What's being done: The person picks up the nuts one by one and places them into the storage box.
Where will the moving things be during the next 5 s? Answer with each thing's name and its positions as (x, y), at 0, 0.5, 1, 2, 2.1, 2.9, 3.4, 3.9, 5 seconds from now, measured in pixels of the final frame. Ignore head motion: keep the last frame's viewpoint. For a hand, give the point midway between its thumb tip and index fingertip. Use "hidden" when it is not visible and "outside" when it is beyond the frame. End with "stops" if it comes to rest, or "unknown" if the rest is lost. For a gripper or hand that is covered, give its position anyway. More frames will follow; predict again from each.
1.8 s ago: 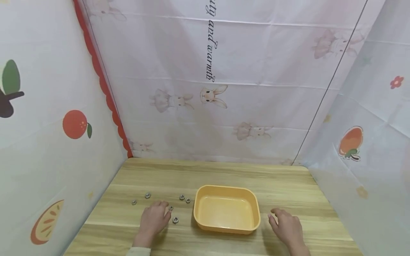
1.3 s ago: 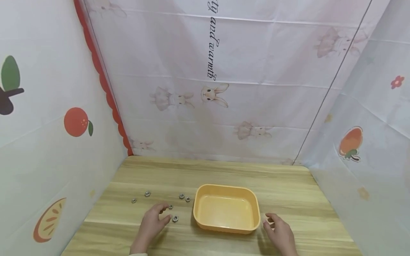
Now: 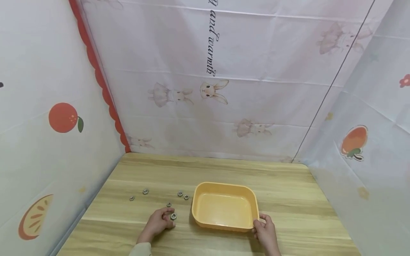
silver hex nut: (174, 216) (173, 216) (171, 214) (185, 204) (187, 203) (201, 197) (206, 193) (209, 194) (222, 198)
left hand: (172, 217) (171, 218) (170, 215) (183, 205) (186, 205) (198, 199) (204, 195) (205, 195) (210, 196)

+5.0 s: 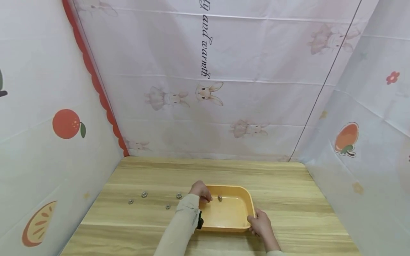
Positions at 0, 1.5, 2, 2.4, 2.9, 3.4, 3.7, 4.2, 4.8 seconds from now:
left hand: (208, 197) (201, 198) (184, 197) (176, 200) (168, 205) (165, 207) stops

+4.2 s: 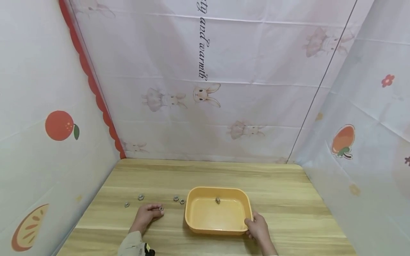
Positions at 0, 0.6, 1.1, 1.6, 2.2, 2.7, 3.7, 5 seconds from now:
small silver hex nut: (161, 208) (165, 209) (175, 204) (186, 202) (191, 196) (199, 194) (208, 197) (214, 205)
left hand: (161, 208) (163, 210) (174, 205) (184, 203) (190, 196) (197, 195) (207, 198) (204, 203)

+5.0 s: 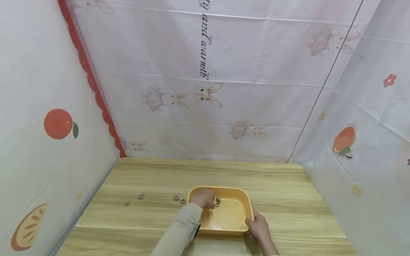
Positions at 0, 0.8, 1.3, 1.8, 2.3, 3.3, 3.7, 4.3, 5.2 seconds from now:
left hand: (207, 204) (205, 205) (198, 205) (189, 203) (182, 201) (171, 198) (174, 197) (176, 197) (176, 203)

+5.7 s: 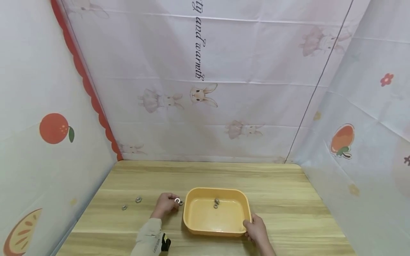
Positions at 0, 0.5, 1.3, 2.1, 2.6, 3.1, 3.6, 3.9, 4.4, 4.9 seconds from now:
silver hex nut: (177, 201) (183, 195) (195, 197) (204, 202) (208, 201) stops
left hand: (176, 203) (181, 197) (192, 201) (202, 203) (205, 203) (205, 201) (207, 197) (205, 198) (197, 198) (183, 198)

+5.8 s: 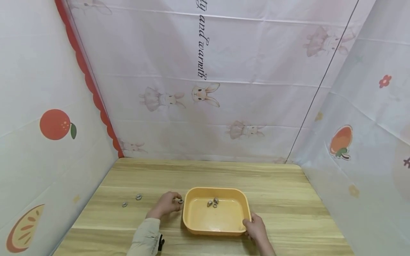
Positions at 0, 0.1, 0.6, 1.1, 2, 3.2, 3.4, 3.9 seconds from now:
silver hex nut: (181, 201) (181, 201) (180, 201) (180, 201) (176, 202) (187, 197) (190, 197) (197, 197)
left hand: (179, 203) (178, 203) (178, 202) (179, 202) (175, 202) (187, 199) (190, 198) (196, 199)

